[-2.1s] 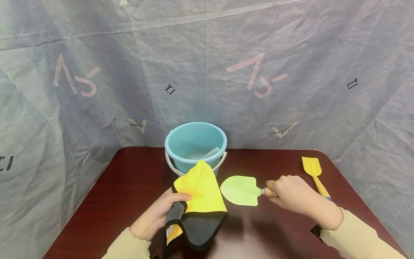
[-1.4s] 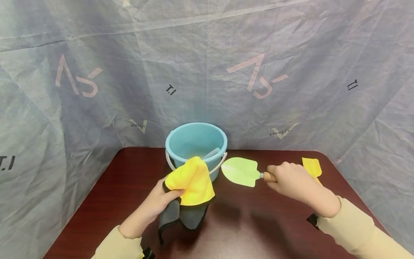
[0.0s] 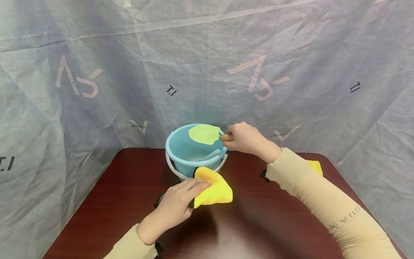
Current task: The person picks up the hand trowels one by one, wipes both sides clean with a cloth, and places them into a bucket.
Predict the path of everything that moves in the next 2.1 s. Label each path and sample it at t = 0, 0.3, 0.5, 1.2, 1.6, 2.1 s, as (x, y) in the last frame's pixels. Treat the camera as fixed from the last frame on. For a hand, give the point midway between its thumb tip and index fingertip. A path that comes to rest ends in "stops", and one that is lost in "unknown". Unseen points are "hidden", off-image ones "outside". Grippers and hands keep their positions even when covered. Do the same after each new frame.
green trowel with wooden handle: (207, 135) (200, 140) (196, 144) (192, 154) (194, 157) (194, 158)
right hand: (231, 141) (222, 143) (216, 146) (205, 155) (203, 159) (201, 161)

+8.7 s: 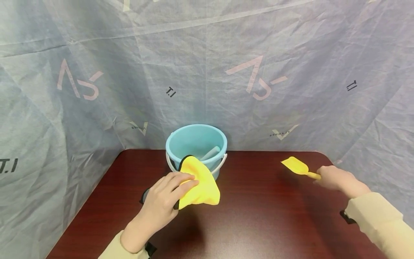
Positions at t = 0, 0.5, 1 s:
yellow and grey cloth: (196, 183) (190, 170) hidden
yellow plastic trowel: (304, 171) (288, 172) hidden
left hand: (192, 186) (185, 174) unknown
right hand: (317, 184) (305, 186) unknown

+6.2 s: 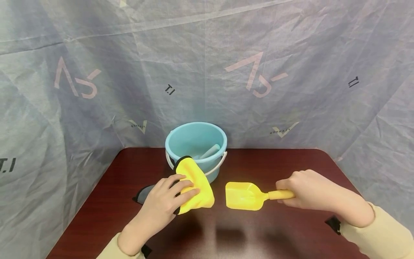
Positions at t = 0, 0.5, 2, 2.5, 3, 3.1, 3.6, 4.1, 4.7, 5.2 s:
yellow and grey cloth: (191, 186) (200, 178) (227, 179) (227, 183) (226, 186) (225, 186) (221, 184) (214, 185) (207, 186) (193, 185)
yellow plastic trowel: (260, 196) (258, 198) (250, 195) (250, 197) (251, 198) (251, 198) (252, 197) stops
left hand: (191, 196) (202, 186) (231, 186) (230, 190) (229, 194) (228, 194) (223, 195) (216, 196) (209, 196) (195, 196)
right hand: (287, 201) (283, 202) (270, 198) (271, 201) (272, 201) (272, 201) (274, 201) (277, 201) stops

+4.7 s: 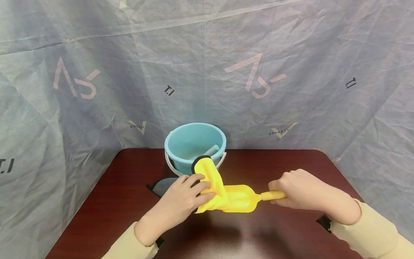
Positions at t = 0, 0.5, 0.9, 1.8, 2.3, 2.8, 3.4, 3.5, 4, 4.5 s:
yellow and grey cloth: (207, 186) (193, 185) (182, 181) (202, 162) (220, 167) (226, 177) (226, 182) (226, 183) (222, 183) (214, 183)
yellow plastic trowel: (255, 197) (254, 197) (254, 196) (249, 195) (246, 193) (246, 196) (247, 198) (247, 198) (248, 197) (250, 196)
left hand: (209, 196) (196, 196) (184, 191) (205, 173) (223, 177) (229, 186) (227, 188) (227, 189) (223, 193) (216, 193)
right hand: (279, 202) (279, 201) (279, 200) (274, 199) (269, 197) (267, 198) (268, 200) (268, 200) (271, 200) (274, 199)

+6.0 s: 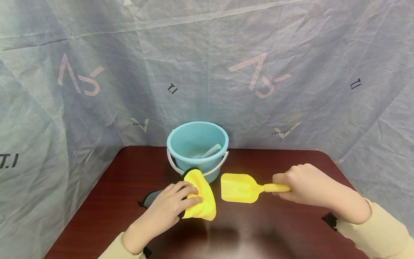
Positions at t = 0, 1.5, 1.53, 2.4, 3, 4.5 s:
yellow and grey cloth: (195, 195) (232, 211) (233, 211) (241, 213) (235, 214) (212, 208)
yellow plastic trowel: (256, 189) (246, 188) (246, 188) (247, 185) (249, 188) (255, 189)
left hand: (191, 203) (227, 193) (228, 193) (235, 199) (231, 203) (207, 199)
right hand: (284, 191) (273, 190) (273, 190) (273, 188) (274, 192) (285, 193)

